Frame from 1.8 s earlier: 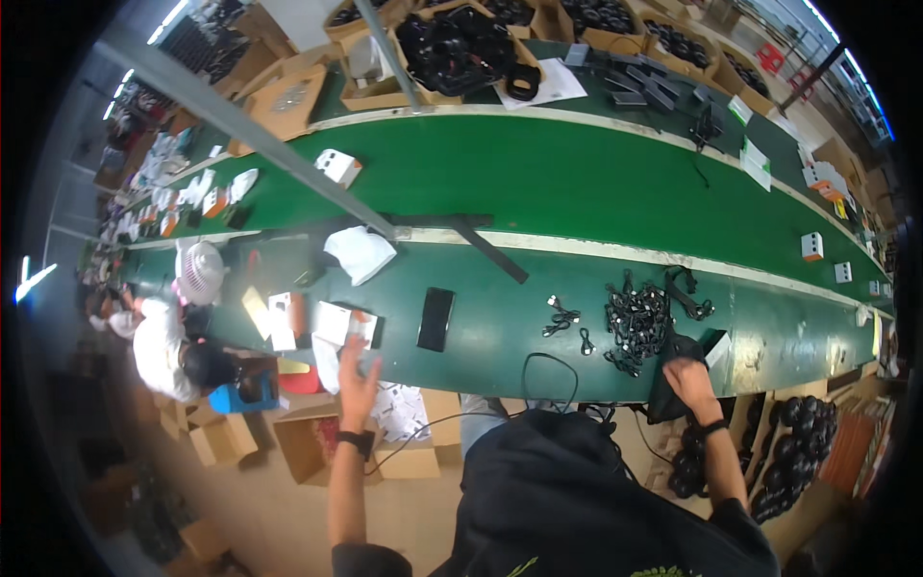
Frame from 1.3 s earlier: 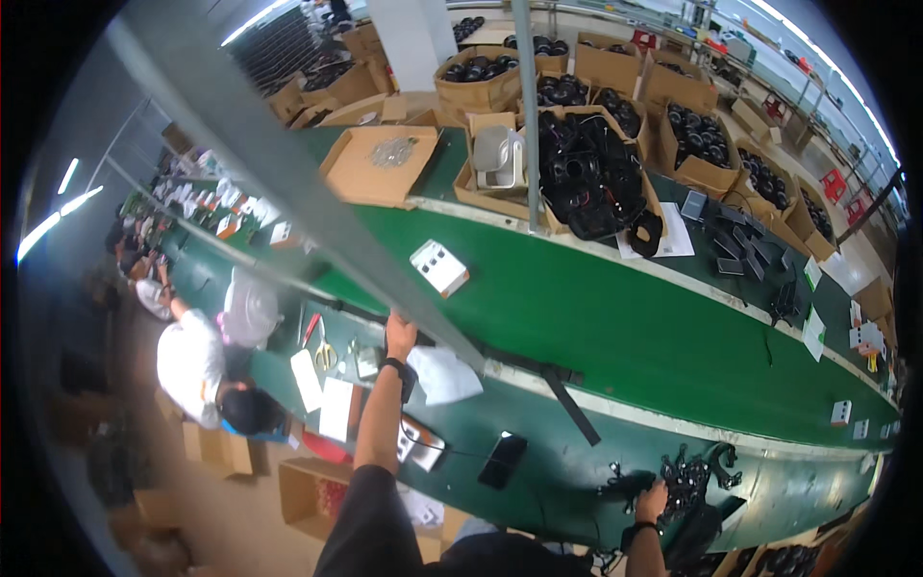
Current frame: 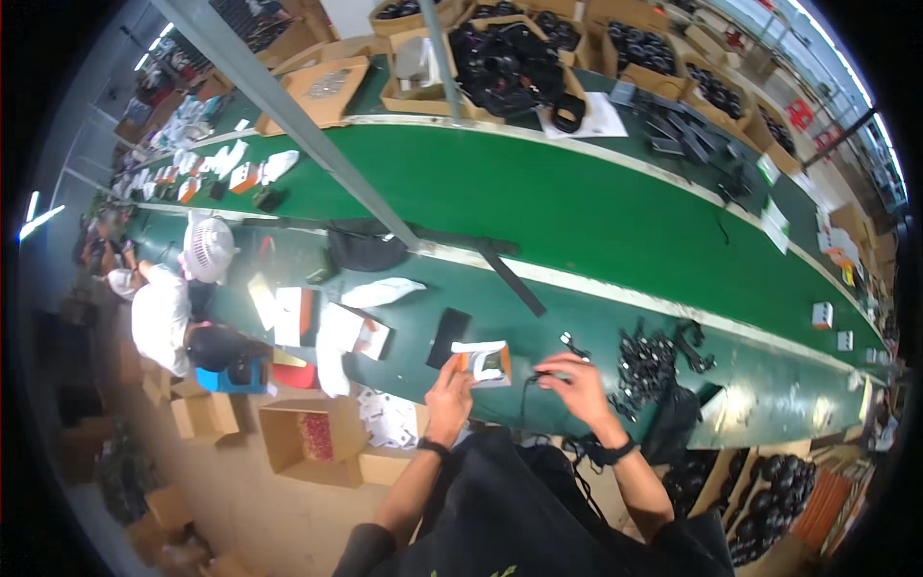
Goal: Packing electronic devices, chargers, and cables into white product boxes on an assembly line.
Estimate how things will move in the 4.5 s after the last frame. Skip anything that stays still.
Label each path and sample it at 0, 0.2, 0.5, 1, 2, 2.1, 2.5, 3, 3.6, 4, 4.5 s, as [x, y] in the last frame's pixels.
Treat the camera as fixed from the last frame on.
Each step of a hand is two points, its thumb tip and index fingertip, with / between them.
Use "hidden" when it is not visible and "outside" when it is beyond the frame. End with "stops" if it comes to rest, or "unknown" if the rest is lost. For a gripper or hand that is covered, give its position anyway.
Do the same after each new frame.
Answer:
white and orange product box: [485, 364] [529, 372] [536, 373] [534, 369] [540, 384] [540, 386] [536, 382] [531, 380] [537, 340] [561, 299] [658, 249]
left hand: [472, 380]/[472, 378] [518, 383]/[517, 379] [520, 382]/[517, 370] [511, 372]/[500, 374] [526, 379]/[536, 354] [527, 385]/[538, 359] [522, 382]/[536, 359] [520, 385]/[533, 363] [503, 380]/[495, 347] [496, 376]/[493, 358] [492, 421]/[488, 410]
right hand: [546, 381]/[542, 369] [533, 383]/[532, 374] [542, 362]/[538, 355] [540, 374]/[536, 363] [547, 402]/[542, 382] [548, 402]/[544, 384] [545, 391]/[545, 378] [545, 390]/[542, 379] [543, 363]/[548, 334] [567, 330]/[570, 300] [644, 262]/[663, 239]

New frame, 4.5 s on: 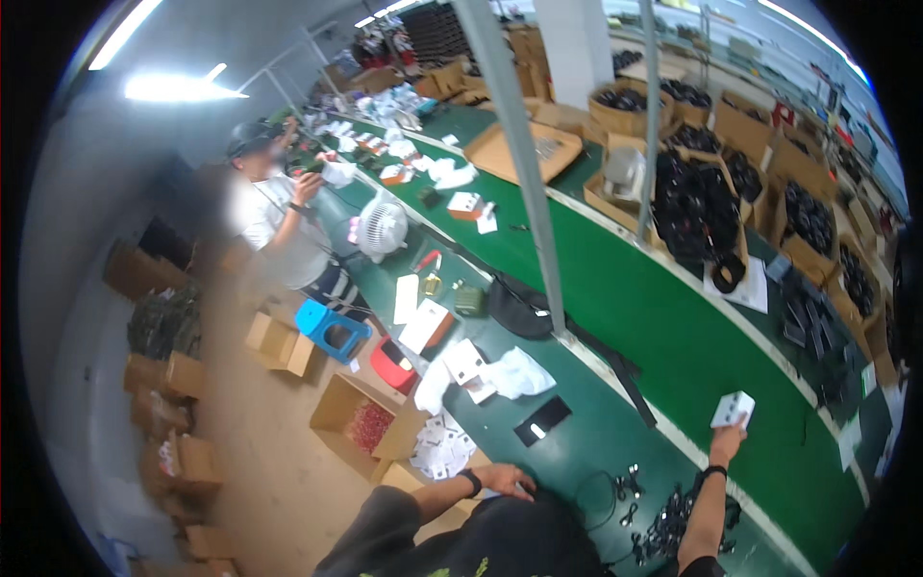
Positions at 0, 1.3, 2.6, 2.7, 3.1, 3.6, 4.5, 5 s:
white and orange product box: [733, 410] [748, 427] stops
white and orange product box: [464, 205] [464, 205] [464, 205] [464, 205] [464, 205] [431, 222] [548, 447] [565, 445]
coiled black cable: hidden hidden hidden hidden hidden hidden [628, 484] [633, 531]
left hand: [529, 499]/[529, 489] [444, 508]/[439, 500] [490, 504]/[488, 504] [488, 500]/[487, 500] [470, 402]/[467, 393] [464, 240]/[425, 238] [545, 457]/[561, 443] [552, 467]/[549, 423]
right hand: [716, 417]/[741, 402] [645, 514]/[668, 497] [641, 514]/[648, 509] [641, 513]/[648, 508] [651, 513]/[657, 508] [657, 536]/[660, 533] [630, 499]/[630, 501] [639, 549]/[642, 543]

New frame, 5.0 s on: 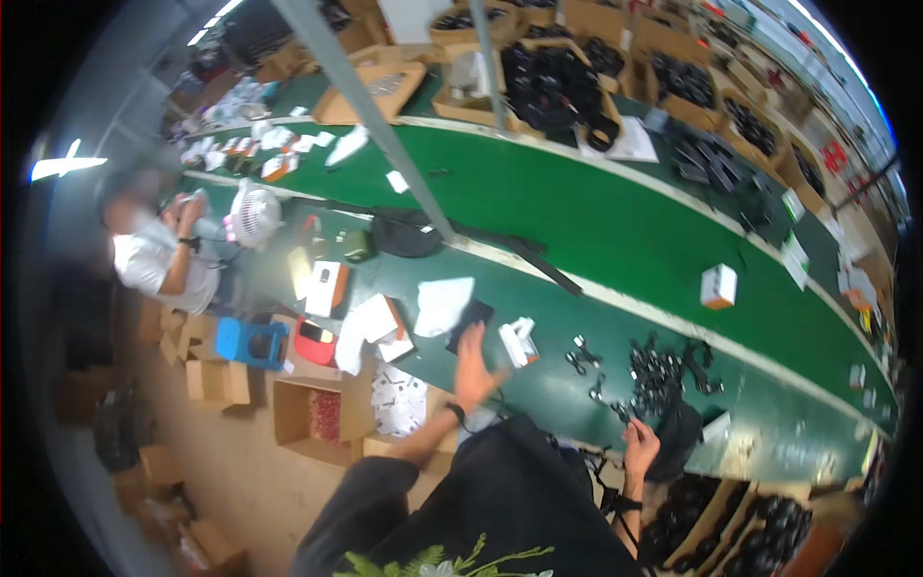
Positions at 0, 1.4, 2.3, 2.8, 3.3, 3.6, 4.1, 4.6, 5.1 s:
white and orange product box: [519, 343] [531, 349] [542, 351] [544, 351] [547, 348] [550, 347] [549, 346] [547, 350] [542, 352]
left hand: [515, 369]/[495, 325] [534, 365]/[526, 337] [535, 362]/[536, 337] [541, 356]/[543, 328] [539, 365]/[551, 345] [541, 361]/[548, 342] [539, 357]/[544, 340] [532, 369]/[547, 349] [527, 374]/[546, 353]
right hand: [636, 429]/[636, 423] [548, 371]/[544, 357] [553, 360]/[554, 351] [548, 387]/[554, 364] [571, 374]/[575, 360] [563, 372]/[569, 353] [559, 377]/[558, 360] [564, 370]/[559, 357] [553, 375]/[555, 365]

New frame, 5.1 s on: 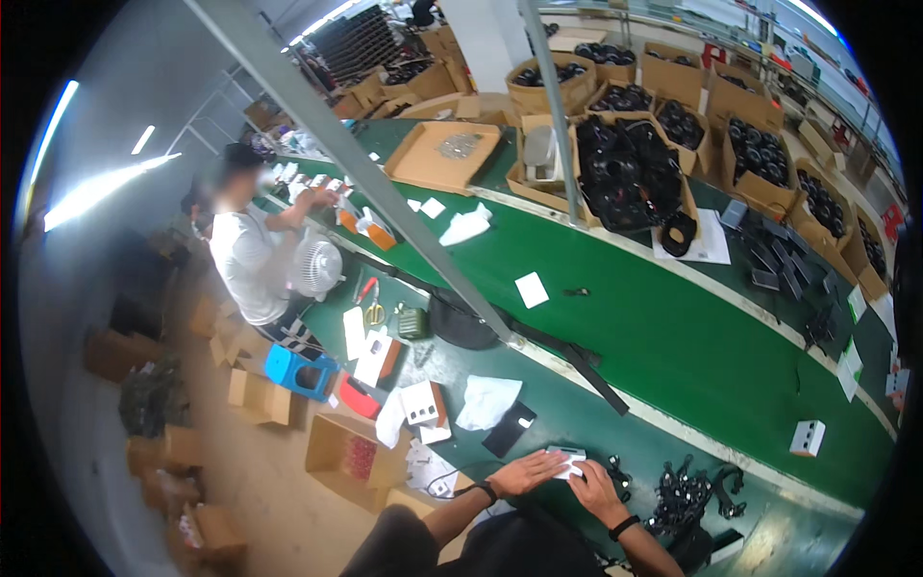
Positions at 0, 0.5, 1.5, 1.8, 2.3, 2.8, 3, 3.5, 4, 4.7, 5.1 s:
white and orange product box: [567, 462] [566, 458] [722, 393] stops
white paper leaflet: [531, 290] [531, 290] [540, 321] [465, 383] [450, 414] [471, 516] [465, 480] [561, 421] [495, 375] hidden hidden
white printed card: hidden hidden [428, 215] [428, 215] [428, 215] [428, 215] [428, 215] [428, 215] [428, 215] [458, 222] [485, 222]
white foam pouch: [466, 225] [466, 225] [466, 225] [466, 225] [466, 225] [466, 225] [466, 225] [507, 242] [396, 296] [402, 306] [402, 306]
coiled black cable: [577, 291] [577, 291] [594, 294] [598, 295] [665, 449] hidden hidden hidden hidden hidden hidden
left hand: [548, 478]/[570, 463] [558, 424]/[564, 402] [549, 364]/[539, 357] [480, 417]/[463, 421] [473, 415]/[462, 411] [520, 476]/[509, 461] [516, 451]/[509, 429] [506, 262]/[498, 246] [401, 314]/[388, 301] [472, 236]/[457, 231] [494, 233]/[483, 226]
right hand: [572, 484]/[576, 476] [578, 473]/[572, 451] [598, 309]/[590, 287] [618, 326]/[614, 320] [679, 443]/[682, 434] [546, 479]/[543, 469] [537, 465]/[537, 472] [617, 469]/[620, 478] [567, 427]/[578, 442] [610, 479]/[628, 461] [617, 449]/[629, 448]

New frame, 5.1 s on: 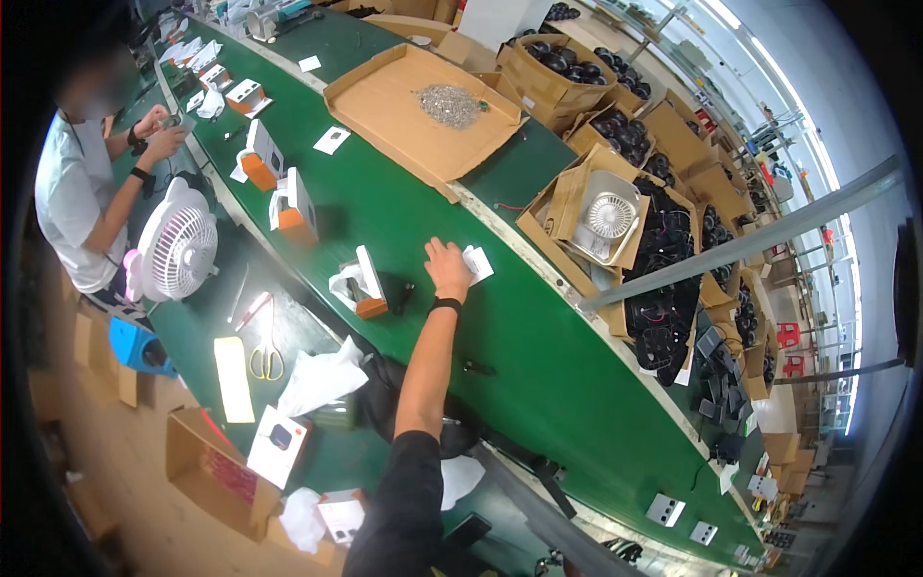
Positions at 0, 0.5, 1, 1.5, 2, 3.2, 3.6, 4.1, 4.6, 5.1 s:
white and orange product box: [361, 284] [361, 284] [361, 284] [361, 284] [361, 284] outside [536, 562] [550, 569] [553, 559] [553, 572]
white paper leaflet: hidden [511, 548] outside [301, 557] hidden hidden hidden hidden hidden hidden
white printed card: [469, 261] [442, 476] outside [302, 568] hidden hidden hidden hidden hidden hidden
white paper leaflet: [479, 267] [441, 500] outside [302, 576] hidden hidden hidden hidden hidden hidden
coiled black cable: [473, 368] [473, 368] [473, 368] hidden hidden [616, 573] outside [537, 556] hidden hidden
left hand: [461, 265]/[450, 250] [448, 455]/[449, 442] outside [312, 550]/[318, 548] outside/[389, 571] [476, 553]/[411, 541] [530, 545]/[509, 530] [523, 547]/[520, 545] [515, 546]/[525, 541] [517, 553]/[536, 538]
right hand: [565, 550]/[573, 547] [533, 555]/[537, 557] outside outside [609, 530]/[608, 522] [603, 536]/[606, 528] outside [537, 553]/[541, 543] [524, 547]/[533, 535] [525, 565]/[532, 555]

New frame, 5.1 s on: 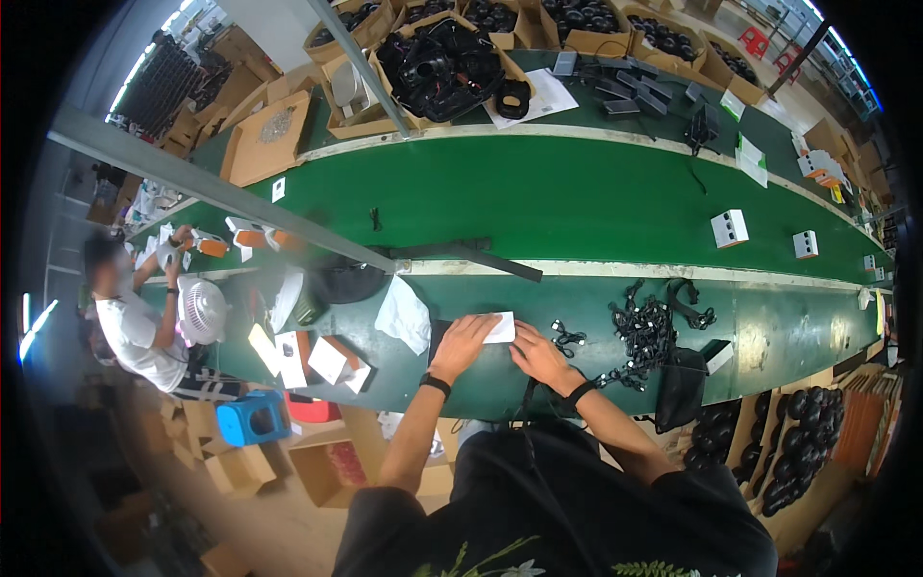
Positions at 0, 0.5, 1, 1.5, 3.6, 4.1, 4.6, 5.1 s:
white and orange product box: [498, 327] [490, 323] [495, 312] [606, 202] [654, 205] stops
white and orange product box: [283, 237] [283, 237] [283, 237] [283, 237] [425, 339] [513, 325] stops
coiled black cable: hidden hidden hidden hidden [612, 312] [553, 347] hidden hidden
left hand: [494, 340]/[495, 313] [487, 341]/[494, 311] [491, 345]/[480, 311] [346, 294]/[317, 284] [438, 345]/[384, 328] [507, 353]/[490, 302] [509, 337]/[493, 306] [518, 327]/[506, 306]
right hand: [515, 352]/[509, 334] [515, 341]/[501, 324] [520, 325]/[509, 301] [608, 216]/[614, 192] [611, 321]/[614, 311] [559, 349]/[555, 343] [524, 325]/[517, 315] [525, 338]/[512, 320]

